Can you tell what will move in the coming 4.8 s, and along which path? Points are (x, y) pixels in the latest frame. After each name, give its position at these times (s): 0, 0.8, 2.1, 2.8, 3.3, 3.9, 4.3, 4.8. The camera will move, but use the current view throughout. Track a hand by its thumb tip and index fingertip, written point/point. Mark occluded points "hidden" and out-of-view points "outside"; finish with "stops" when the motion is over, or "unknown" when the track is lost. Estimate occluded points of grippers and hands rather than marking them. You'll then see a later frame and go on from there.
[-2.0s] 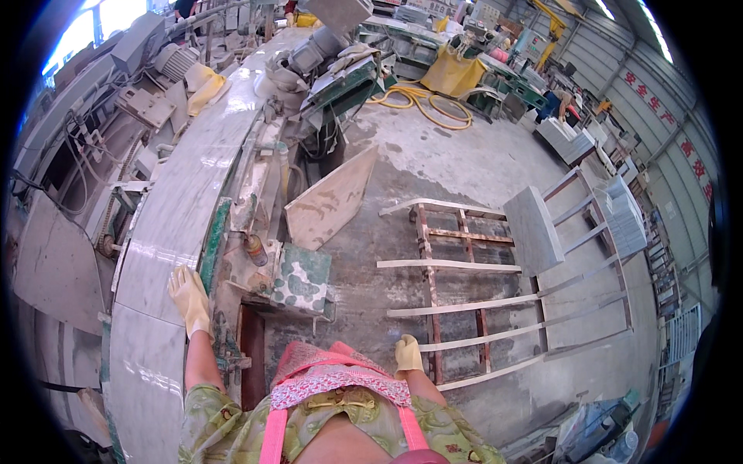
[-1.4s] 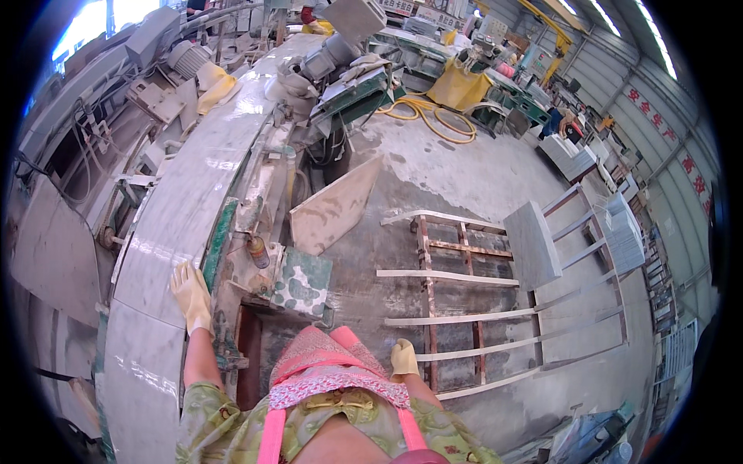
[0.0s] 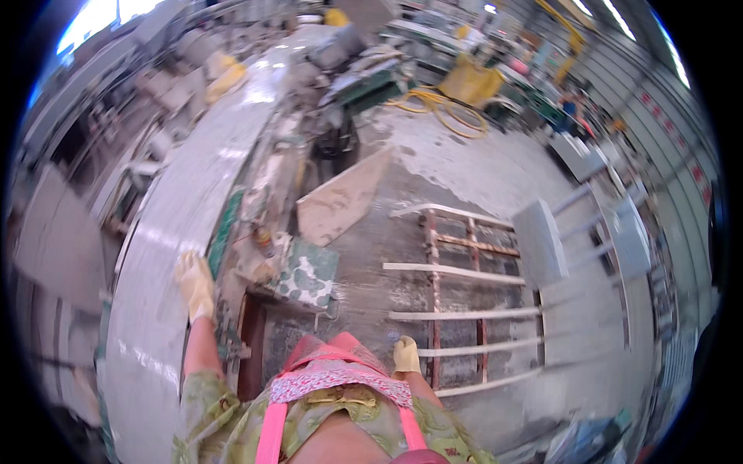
polished grey-white marble slab: (139, 400) (139, 423) hidden outside outside (150, 393) (269, 304) (490, 254)
left hand: (202, 260)/(192, 252) (164, 404)/(147, 404) outside outside outside outside (65, 341)/(77, 345) (410, 167)/(409, 168)
right hand: (400, 341)/(400, 337) (379, 306)/(376, 303) (144, 314)/(152, 302) (130, 324)/(143, 317) (129, 335)/(144, 326) (150, 329)/(161, 337) (318, 253)/(306, 262) (531, 326)/(525, 323)

